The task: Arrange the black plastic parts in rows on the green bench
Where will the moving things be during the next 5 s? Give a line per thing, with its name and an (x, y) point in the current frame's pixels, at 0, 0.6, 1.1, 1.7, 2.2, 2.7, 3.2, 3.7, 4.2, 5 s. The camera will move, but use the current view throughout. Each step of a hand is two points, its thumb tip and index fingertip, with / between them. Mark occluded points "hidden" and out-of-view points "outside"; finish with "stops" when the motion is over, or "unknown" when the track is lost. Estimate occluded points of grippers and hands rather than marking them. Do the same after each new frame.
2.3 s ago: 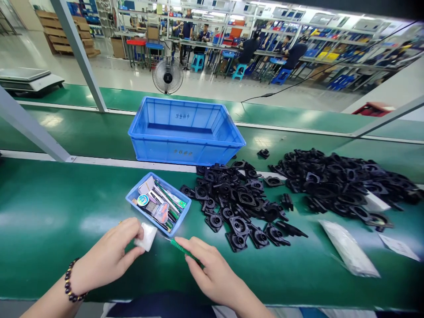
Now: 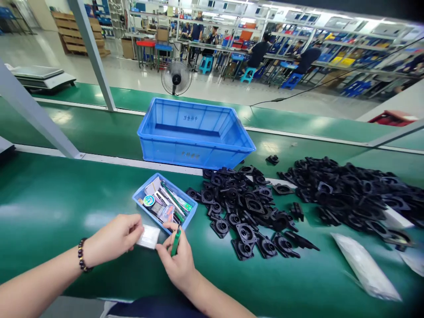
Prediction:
white plastic-wrapped pack of labels: (148, 237) (147, 240) (149, 244) (151, 244) (152, 243) (153, 242) (151, 243) (149, 243) (146, 244) (152, 247)
green utility knife: (176, 242) (165, 231) (184, 234) (193, 295) (191, 302) (189, 302) (205, 292) (183, 273) (168, 263) (205, 273)
left hand: (144, 226)/(135, 237) (132, 248)/(144, 243) (141, 249)/(141, 258) (146, 248)/(142, 258) (148, 246)/(142, 258) (144, 250)/(141, 262) (139, 261)/(150, 258) (131, 258)/(142, 259) (143, 249)/(144, 244) (142, 237)/(148, 247)
right hand: (162, 244)/(166, 226) (155, 246)/(150, 227) (182, 241)/(172, 228) (168, 309)/(168, 279) (167, 275)/(157, 275) (168, 277)/(157, 277) (180, 267)/(178, 257) (169, 246)/(162, 244) (157, 243)/(156, 238) (191, 266)/(179, 236)

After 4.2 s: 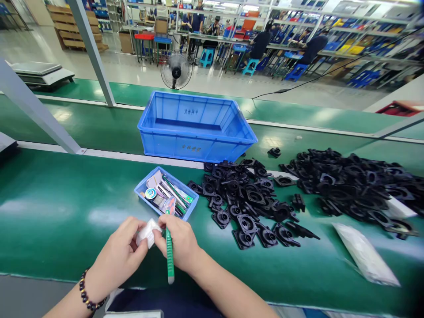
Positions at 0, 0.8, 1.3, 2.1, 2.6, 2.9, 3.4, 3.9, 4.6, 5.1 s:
white plastic-wrapped pack of labels: (148, 233) (154, 236) (156, 236) (154, 235) (154, 234) (151, 233) (131, 232) (125, 244) (143, 238) (135, 258)
green utility knife: (170, 250) (205, 258) (196, 268) (195, 246) (202, 250) (192, 256) (161, 259) (154, 256) (176, 247) (164, 271)
left hand: (145, 238)/(146, 234) (144, 226)/(150, 236) (147, 226)/(149, 237) (149, 227)/(156, 234) (156, 216)/(157, 223) (156, 216)/(152, 226) (118, 215)/(117, 224) (115, 227)/(114, 235) (125, 235)/(137, 239) (115, 246)/(123, 280)
right hand: (158, 232)/(158, 227) (192, 251)/(180, 224) (172, 249)/(164, 246) (170, 242)/(165, 240) (180, 231)/(175, 221) (172, 232)/(171, 232) (145, 255)/(148, 241) (142, 252)/(149, 241) (157, 243)/(171, 232) (148, 271)/(163, 255)

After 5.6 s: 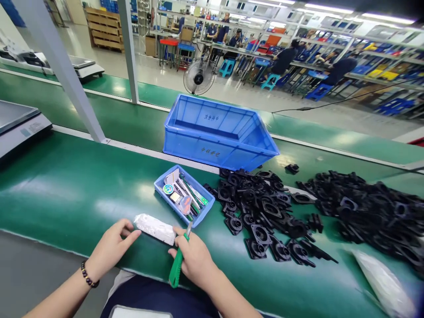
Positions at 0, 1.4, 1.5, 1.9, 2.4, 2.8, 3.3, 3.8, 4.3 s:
white plastic-wrapped pack of labels: (155, 229) (179, 229) (177, 229) (168, 218) (173, 219) (171, 221) (172, 219) (178, 221) (184, 226)
green utility knife: (179, 260) (203, 247) (196, 248) (178, 242) (237, 223) (212, 222) (210, 227) (220, 244) (227, 267)
left hand: (139, 233)/(134, 232) (179, 248)/(183, 224) (179, 248)/(182, 229) (164, 233)/(162, 214) (169, 225)/(172, 224) (164, 221)/(163, 229) (162, 223)/(168, 233) (165, 226)/(174, 232) (171, 229)/(180, 236)
right hand: (174, 251)/(175, 248) (193, 243)/(197, 241) (193, 245)/(188, 244) (178, 231)/(178, 229) (231, 212)/(212, 205) (197, 215)/(190, 218) (190, 218)/(183, 222) (195, 227)/(189, 235) (201, 242)/(194, 244)

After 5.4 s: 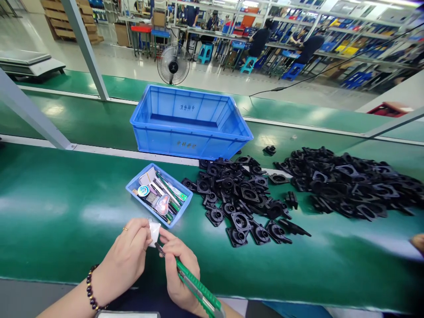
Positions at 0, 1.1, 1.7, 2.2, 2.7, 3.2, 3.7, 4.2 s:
white plastic-wrapped pack of labels: (154, 233) (154, 238) (151, 242) (144, 252) (152, 238) (150, 239) (149, 240) (150, 234)
green utility knife: (194, 284) (205, 275) (174, 264) (174, 271) (193, 261) (185, 252) stops
left hand: (144, 238)/(150, 245) (135, 246)/(144, 257) (160, 257)/(142, 261) (137, 261)/(138, 254) (142, 238)/(148, 238) (141, 239)/(147, 241) (141, 238)/(148, 242) (140, 227)/(141, 236)
right hand: (169, 255)/(162, 259) (183, 246)/(175, 242) (162, 235)/(161, 233) (159, 245)/(163, 242) (174, 245)/(169, 233) (159, 233)/(155, 235) (157, 234)/(154, 238) (171, 231)/(163, 219)

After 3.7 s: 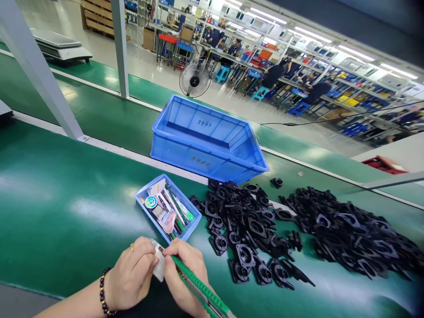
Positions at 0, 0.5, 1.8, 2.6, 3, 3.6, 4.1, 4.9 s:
white plastic-wrapped pack of labels: (159, 263) (161, 257) (166, 249) (170, 255) (168, 254) (165, 254) (167, 252) (163, 258)
green utility knife: (199, 285) (203, 288) outside outside outside outside (182, 317) (211, 276)
left hand: (149, 259)/(158, 266) (150, 245)/(150, 257) (161, 248)/(177, 239) (168, 249)/(171, 259) (165, 247)/(171, 254) (167, 247)/(177, 250) (169, 243)/(176, 247) (156, 265)/(168, 262)
right hand: (170, 259)/(166, 263) (185, 259)/(181, 245) outside/(181, 284) (171, 284)/(166, 275) (171, 283)/(164, 272) (171, 285)/(166, 275) (173, 281)/(166, 271) (182, 246)/(178, 237)

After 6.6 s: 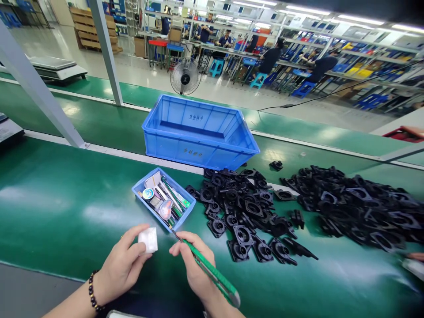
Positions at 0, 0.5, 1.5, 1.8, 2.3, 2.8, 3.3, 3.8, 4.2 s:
white plastic-wrapped pack of labels: (148, 240) (122, 231) (124, 229) (122, 234) (123, 234) (126, 224) (125, 227) (131, 231) (129, 230)
green utility knife: (210, 269) (182, 280) (181, 246) stops
left hand: (141, 252)/(144, 255) (104, 221)/(101, 225) (121, 222)/(129, 219) (114, 219)/(128, 223) (120, 219)/(131, 219) (128, 238)/(135, 244) (128, 244)/(135, 260) (126, 248)/(128, 262) (123, 248)/(122, 269)
right hand: (183, 243)/(176, 237) (186, 253)/(180, 253) (121, 254)/(131, 221) (128, 263)/(133, 233) (132, 249)/(135, 245) (141, 230)/(135, 234) (142, 228)/(139, 240) (136, 245)/(144, 238) (136, 251)/(139, 240)

